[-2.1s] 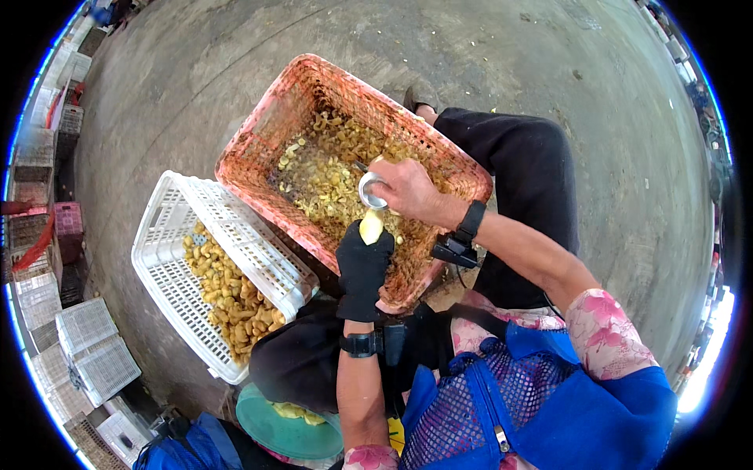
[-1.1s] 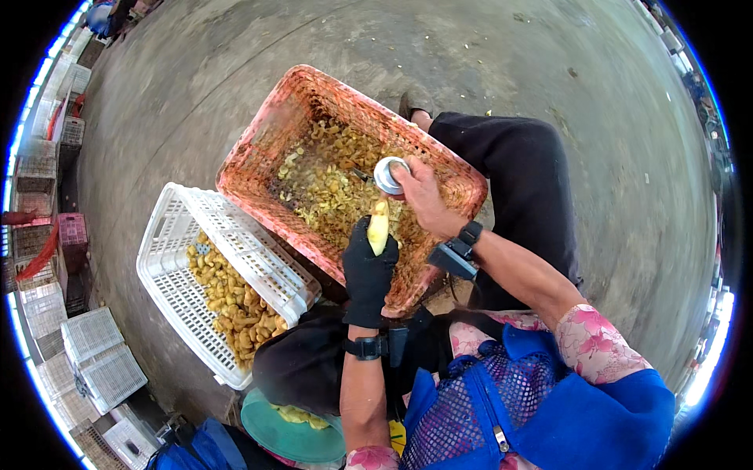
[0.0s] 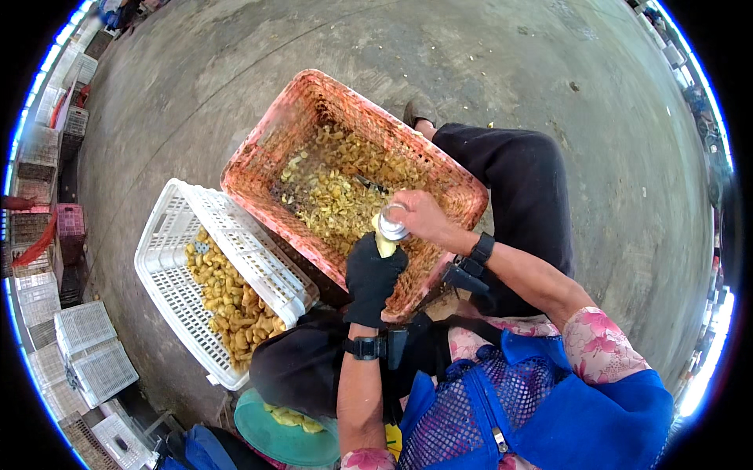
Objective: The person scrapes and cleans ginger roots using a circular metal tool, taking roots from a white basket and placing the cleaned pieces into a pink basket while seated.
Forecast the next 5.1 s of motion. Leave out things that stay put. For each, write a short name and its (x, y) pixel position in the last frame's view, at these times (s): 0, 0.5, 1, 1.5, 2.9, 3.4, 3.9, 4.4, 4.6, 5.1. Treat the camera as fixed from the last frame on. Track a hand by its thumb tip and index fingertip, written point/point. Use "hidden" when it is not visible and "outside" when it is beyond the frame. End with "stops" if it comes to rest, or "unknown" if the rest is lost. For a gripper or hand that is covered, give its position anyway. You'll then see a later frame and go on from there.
pale yellow ginger root: (384, 240) (370, 240) (359, 239) (381, 242) (391, 243) (388, 242) (390, 247) (393, 251) (390, 247) (386, 238)
circular metal scraper: (394, 221) (410, 220) (415, 216) (392, 223) (408, 182) (405, 183) (415, 183) (405, 217) (414, 185) (420, 209)
left hand: (408, 248)/(395, 239) (391, 248)/(379, 246) (383, 244)/(374, 241) (401, 248)/(401, 241) (405, 259)/(400, 235) (405, 263)/(408, 234) (403, 269)/(404, 238) (407, 270)/(399, 243) (408, 266)/(403, 242) (409, 251)/(409, 232)
right hand: (392, 210)/(396, 210) (408, 208)/(414, 203) (409, 205)/(417, 201) (398, 218)/(399, 211) (403, 174)/(410, 174) (399, 175)/(406, 173) (411, 176)/(415, 177) (398, 207)/(402, 201) (413, 181)/(420, 176) (421, 198)/(420, 190)

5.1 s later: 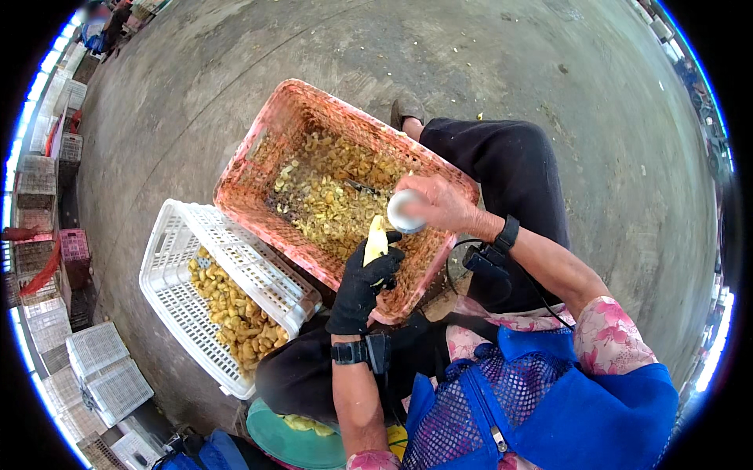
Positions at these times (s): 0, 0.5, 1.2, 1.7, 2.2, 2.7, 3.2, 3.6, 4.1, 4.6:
pale yellow ginger root: (376, 243) (378, 248) (364, 242) (345, 243) (336, 243) (320, 243) (324, 243) (313, 245) (319, 249) (308, 250)
circular metal scraper: (407, 211) (388, 223) (396, 205) (401, 230) (372, 230) (403, 250) (378, 244) (381, 251) (374, 236) (379, 259)
left hand: (399, 255)/(399, 235) (398, 253)/(400, 251) (375, 246)/(386, 229) (346, 234)/(359, 214) (319, 236)/(341, 213) (304, 239)/(318, 217) (289, 240)/(316, 216) (280, 242)/(304, 217) (288, 233)/(308, 207) (288, 229)/(298, 217)
right hand: (407, 201)/(406, 192) (391, 216)/(387, 209) (391, 187)/(394, 195) (396, 218)/(400, 223) (367, 219)/(371, 225) (395, 238)/(400, 238) (373, 235)/(377, 237) (371, 240)/(380, 235) (374, 226)/(378, 230) (375, 248)/(378, 242)

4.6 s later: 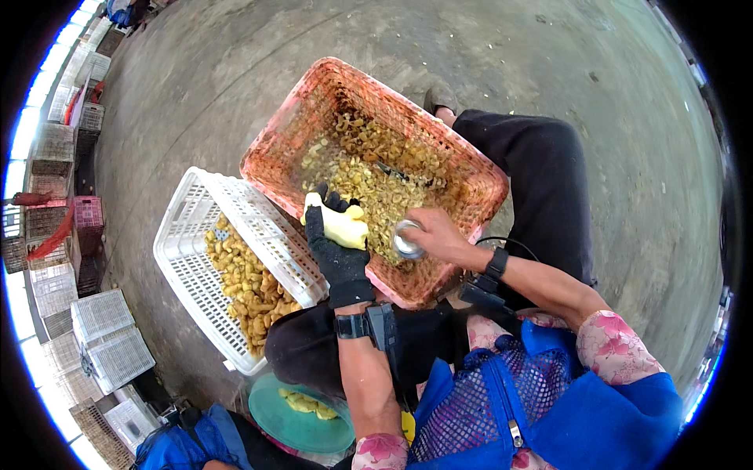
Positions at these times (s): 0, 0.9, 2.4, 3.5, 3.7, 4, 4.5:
pale yellow ginger root: (338, 223) (355, 228) (359, 225) (371, 230) (372, 228) (375, 232) (377, 236)
circular metal scraper: (408, 240) (390, 233) (390, 232) (412, 240) (422, 229) (403, 224) (384, 224)
left hand: (321, 200)/(331, 190) (336, 202)/(351, 192) (348, 209)/(347, 199) (367, 199)/(379, 196) (361, 199)/(378, 197) (365, 201)/(386, 197) (368, 207)/(373, 209)
right hand: (405, 227)/(408, 223) (386, 219)/(388, 227) (385, 220)/(391, 230) (405, 234)/(411, 240) (412, 224)/(415, 225) (401, 219)/(403, 209) (399, 225)/(399, 218)

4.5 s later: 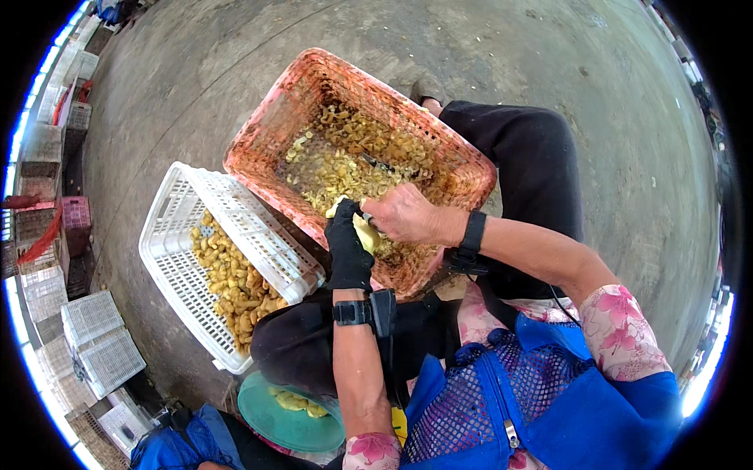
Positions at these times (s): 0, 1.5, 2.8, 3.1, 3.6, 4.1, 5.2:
pale yellow ginger root: (361, 229) (347, 218) (330, 226) (331, 226) (323, 230) (348, 228) (313, 235)
circular metal scraper: (368, 216) (380, 219) (395, 235) (372, 228) (383, 234) (381, 242) (365, 238)
left hand: (351, 199)/(356, 202) (321, 200)/(338, 193) (302, 205)/(321, 193) (297, 207)/(319, 196) (298, 202)/(322, 191) (336, 196)/(346, 189) (302, 208)/(289, 204)
right hand: (384, 218)/(384, 210) (376, 205)/(381, 215) (392, 222)/(398, 230) (370, 220)/(375, 228) (382, 220)/(388, 229) (382, 233)/(388, 235) (361, 227)/(367, 234)

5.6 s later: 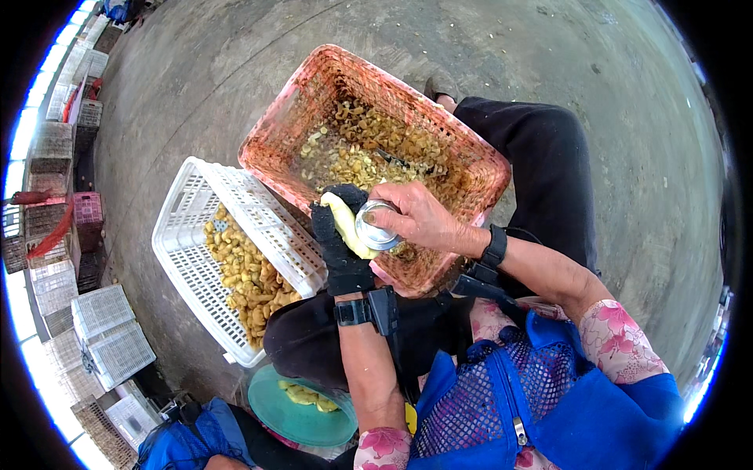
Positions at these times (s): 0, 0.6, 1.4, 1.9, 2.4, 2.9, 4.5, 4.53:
pale yellow ginger root: (346, 226) (343, 225) (347, 219) (375, 232) (365, 228) (365, 226) (342, 224) (343, 225)
circular metal scraper: (379, 224) (388, 200) (376, 224) (391, 218) (387, 220) (416, 222) (398, 211) (397, 210)
left hand: (331, 194)/(345, 195) (309, 201)/(333, 184) (326, 191)/(345, 171) (346, 192)/(371, 189) (342, 191)/(369, 188) (338, 191)/(355, 184) (306, 198)/(340, 179) (305, 198)/(340, 180)
right hand: (370, 215)/(376, 208) (389, 188)/(396, 184) (373, 217)/(377, 208) (392, 202)/(397, 195) (385, 209)/(391, 202) (405, 202)/(412, 195) (401, 198)/(395, 206) (401, 195)/(393, 203)

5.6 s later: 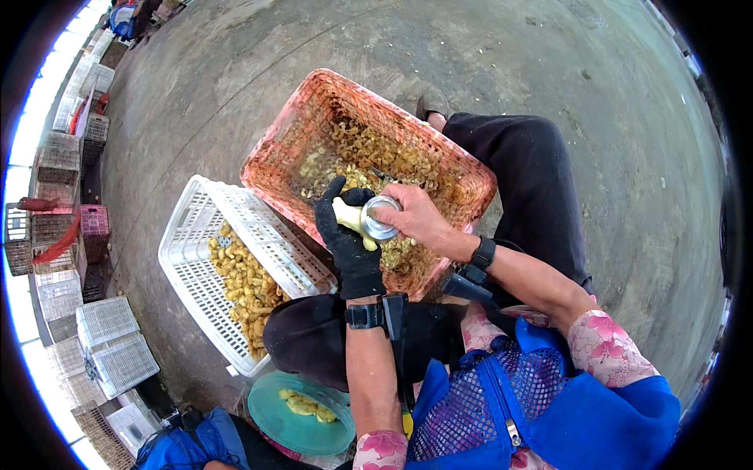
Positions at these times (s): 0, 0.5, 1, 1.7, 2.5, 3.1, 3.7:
pale yellow ginger root: (354, 220) (368, 229) (365, 227) (356, 229) (353, 228) (332, 234) (343, 233)
circular metal scraper: (381, 217) (388, 218) (402, 222) (419, 228) (376, 221) (405, 225) (377, 231)
left hand: (330, 197)/(345, 176) (346, 199)/(362, 181) (336, 202)/(345, 189) (326, 207)/(338, 184) (332, 205)/(341, 183) (300, 210)/(309, 188) (322, 212)/(330, 197)
right hand: (378, 205)/(382, 208) (387, 209)/(390, 201) (409, 208)/(413, 202) (410, 223)/(418, 223) (372, 214)/(378, 209) (400, 213)/(406, 219) (377, 220)/(383, 216)

